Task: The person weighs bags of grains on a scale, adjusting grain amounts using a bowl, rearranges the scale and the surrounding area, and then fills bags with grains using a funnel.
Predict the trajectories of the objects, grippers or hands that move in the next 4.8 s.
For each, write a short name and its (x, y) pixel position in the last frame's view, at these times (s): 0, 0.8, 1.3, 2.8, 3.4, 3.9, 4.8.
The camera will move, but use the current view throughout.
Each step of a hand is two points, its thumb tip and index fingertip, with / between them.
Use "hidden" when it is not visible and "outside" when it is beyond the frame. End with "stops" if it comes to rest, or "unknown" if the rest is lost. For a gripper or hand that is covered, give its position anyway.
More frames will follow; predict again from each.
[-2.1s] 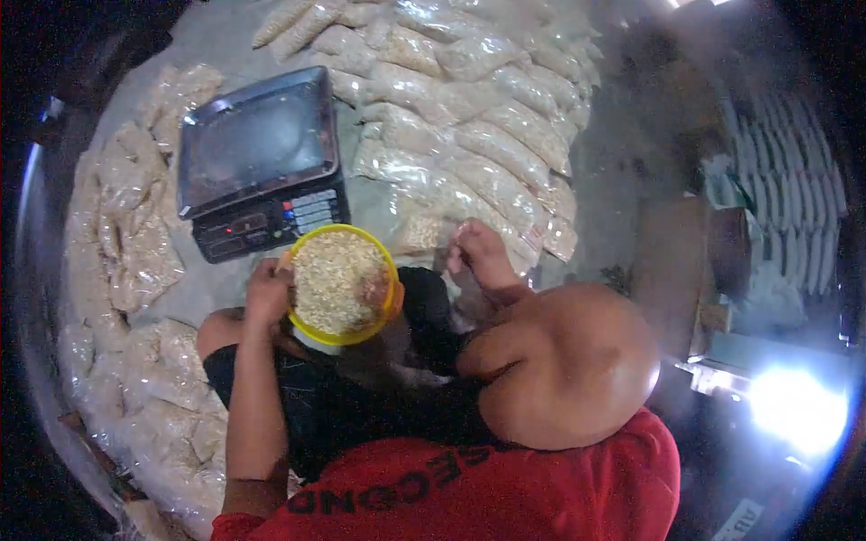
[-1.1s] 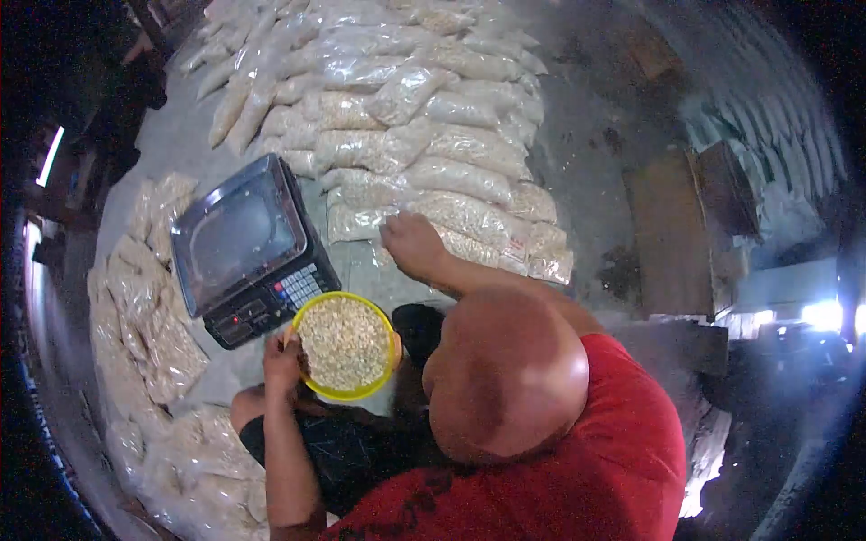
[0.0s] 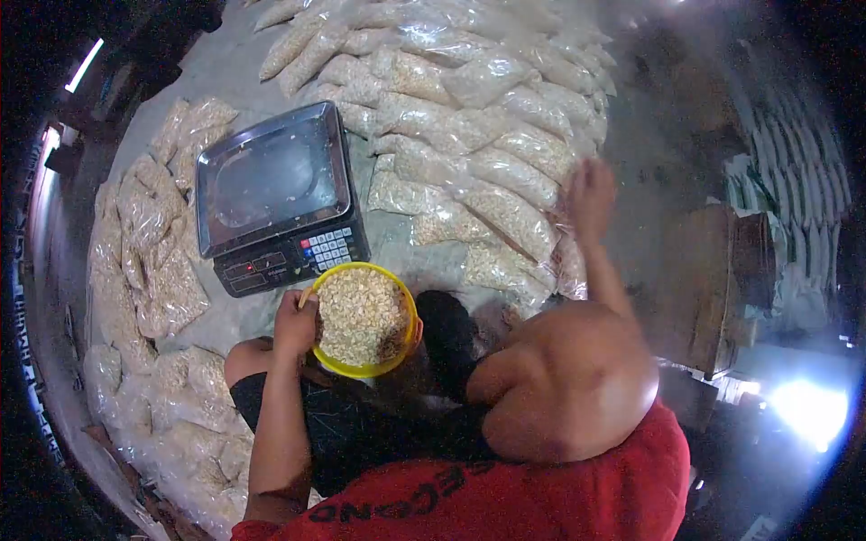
long clear bag of grains: (568, 200) (596, 175) (596, 175) (596, 175) (596, 175) (596, 175) hidden
long clear bag of grains: (507, 220) (547, 230) (645, 146) (604, 148) stops
small clear bag of grains: (403, 193) (403, 193) (403, 193) (558, 262) (584, 250) hidden hidden
small clear bag of grains: (447, 226) (447, 226) (447, 226) (447, 226) (447, 226) (449, 221) (578, 223)
right hand: (568, 181)/(575, 170) (563, 203)/(566, 192) (652, 140)/(653, 133) (624, 228)/(628, 217) (595, 208)/(600, 199) (490, 242)/(489, 232) (608, 235)/(605, 229)

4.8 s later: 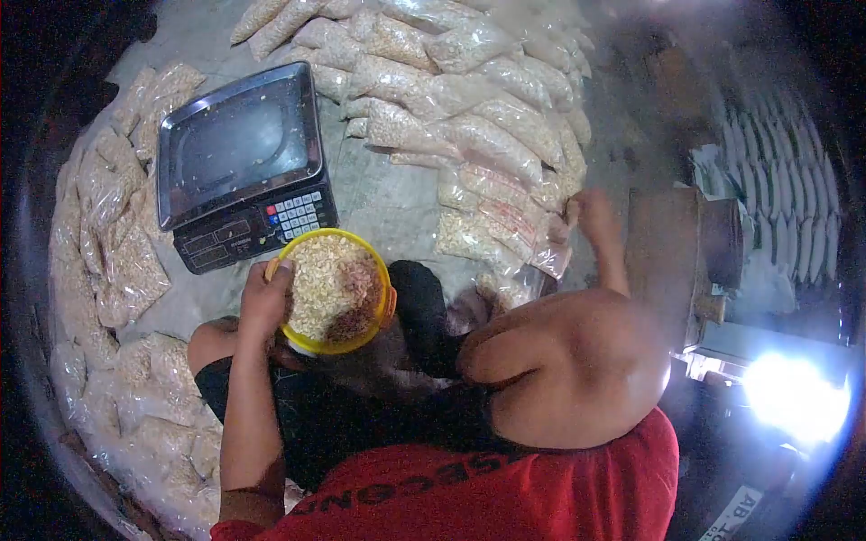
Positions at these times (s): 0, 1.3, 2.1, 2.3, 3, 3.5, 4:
yellow bowl of grains: (332, 289) (325, 287) (319, 289) (315, 288) (323, 289) (334, 282) (381, 250)
small clear bag of grains: (471, 237) (518, 284) hidden hidden hidden hidden hidden
small clear bag of grains: hidden (476, 195) (476, 195) (476, 194) (503, 244) (494, 236) hidden
left hand: (285, 263)/(280, 269) (285, 265)/(278, 268) (292, 263)/(287, 271) (283, 266)/(275, 268) (284, 266)/(281, 272) (283, 279)/(284, 276) (330, 249)/(323, 237)
right hand: (583, 206)/(581, 201) (536, 251)/(536, 248) (497, 224)/(506, 204) (487, 219)/(488, 200) (547, 220)/(545, 218) (455, 279)/(456, 263) (429, 279)/(424, 269)

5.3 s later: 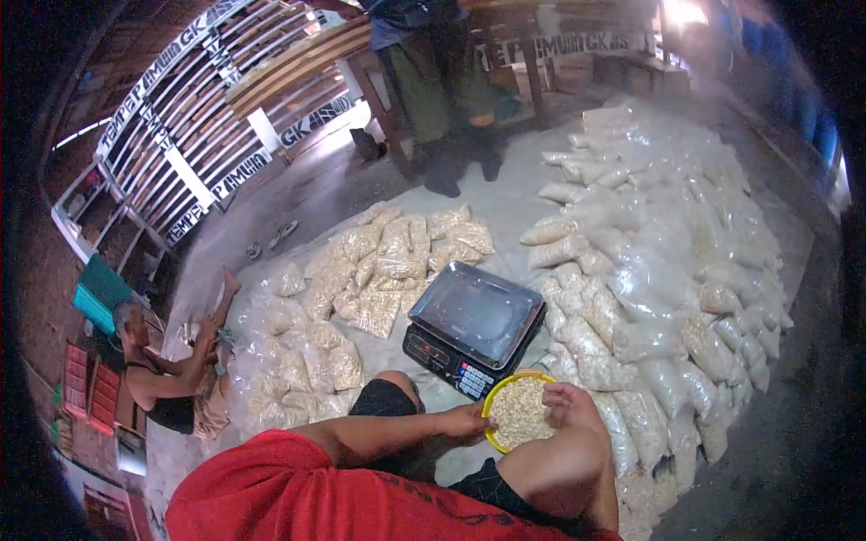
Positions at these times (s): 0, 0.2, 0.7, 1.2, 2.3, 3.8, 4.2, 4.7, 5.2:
short plump bag of grains: hidden hidden hidden (586, 330) (626, 336) (629, 336) (647, 353) (647, 357) (662, 360)
left hand: (499, 419)/(505, 405) (463, 411)/(464, 390) (393, 407)/(386, 388) stops
right hand: (551, 408)/(551, 388) (561, 402)/(564, 385) (535, 390)/(536, 354) (485, 423)/(488, 418) (666, 320)/(688, 318) (663, 298)/(666, 311) (675, 350)/(676, 350) (675, 354)/(676, 367) (680, 358)/(679, 365)

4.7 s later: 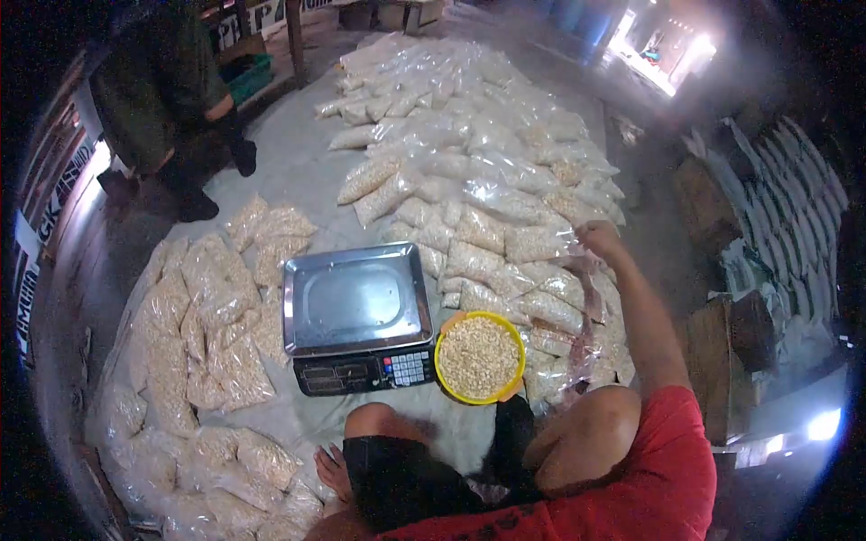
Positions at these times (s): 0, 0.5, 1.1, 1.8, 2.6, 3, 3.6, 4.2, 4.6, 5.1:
short plump bag of grains: (540, 243) (545, 241) (525, 253) (466, 241) (551, 227) (553, 216) (533, 242) stops
brown plastic basket: (748, 333) (748, 333) (748, 333) (748, 333) (748, 333) (748, 333) (748, 333) (744, 326) (742, 308) (738, 284)
left hand: (338, 453)/(325, 443) (339, 456)/(326, 444) (342, 455)/(330, 444) (344, 456)/(330, 445) (340, 453)/(329, 443) (333, 446)/(320, 441) (403, 396)/(393, 388) (383, 416)/(371, 415) (368, 462)/(361, 467) (372, 457)/(365, 458)
right hand: (574, 227)/(578, 237) (575, 228)/(575, 234) (538, 197)/(543, 202) (473, 195)/(477, 206) (576, 208)/(579, 206) (571, 205)/(574, 200) (579, 253)/(580, 241) (763, 317)/(752, 320) (672, 256)/(665, 253) (729, 327)/(724, 325)

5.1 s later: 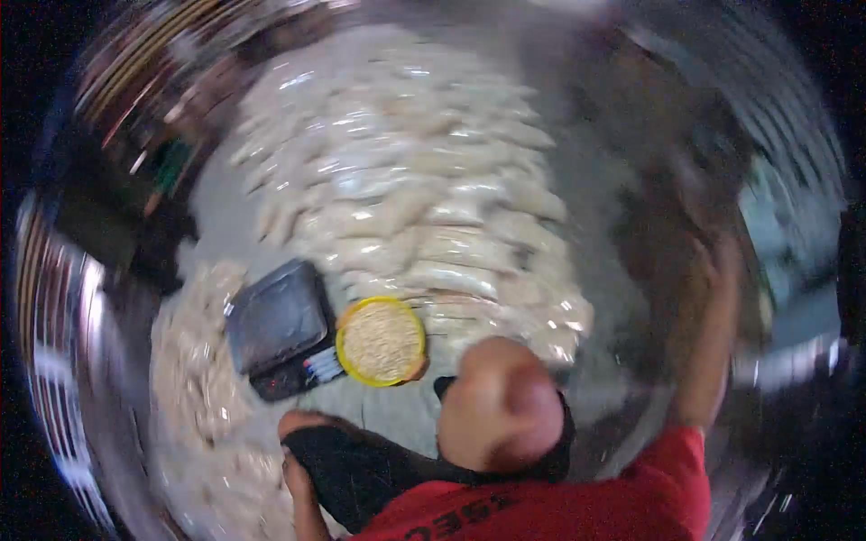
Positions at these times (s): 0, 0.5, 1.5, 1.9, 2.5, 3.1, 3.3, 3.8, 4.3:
brown plastic basket: (704, 169) (603, 239) (621, 250) stops
empty clear plastic bag: hidden (611, 251) (611, 251) (620, 250) (363, 310) (268, 471) (273, 460) (278, 432) (326, 481)
small metal funnel: hidden (593, 213) (617, 231) stops
left hand: (287, 445)/(296, 447) (304, 432)/(278, 434) (298, 441)/(279, 441) (297, 441)/(277, 437) (318, 427)/(298, 408) (298, 408)/(326, 394) (289, 413)/(328, 409) (290, 416)/(287, 404) (340, 469)/(334, 459)
right hand: (704, 232)/(699, 231) (636, 271)/(631, 271) (619, 257)/(625, 259) (636, 250)/(642, 249) (424, 250)/(404, 239) (311, 407)/(304, 406) (301, 416)/(295, 407) (284, 404)/(279, 384) (297, 366)/(322, 425)

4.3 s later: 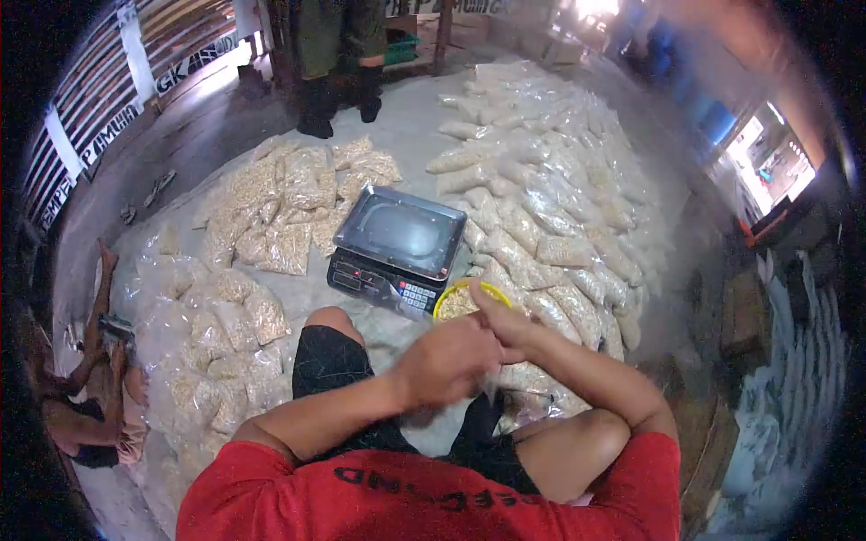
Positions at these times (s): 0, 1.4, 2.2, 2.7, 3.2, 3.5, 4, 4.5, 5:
empty clear plastic bag: (490, 372) (472, 363) (412, 279) (403, 268) (408, 281) (416, 279) (408, 287) (456, 296) (483, 321)
small metal funnel: (659, 385) (659, 385) (659, 385) (659, 385) (659, 385) (659, 385) (659, 385) (662, 371) (666, 352)
left hand: (486, 373)/(492, 362) (485, 402)/(490, 370) (429, 261)/(430, 257) (441, 244)/(439, 250) (468, 261)/(457, 269) (495, 300)/(500, 250) (485, 285)/(471, 247) (506, 278)/(511, 250) (492, 293)/(498, 262)
right hand: (476, 282)/(444, 336) (438, 298)/(430, 299) (451, 251)/(450, 244) (459, 227)/(467, 209) (460, 262)/(459, 250) (470, 290)/(461, 256) (659, 279)/(665, 269) (659, 381)/(662, 371) (675, 356)/(665, 350)

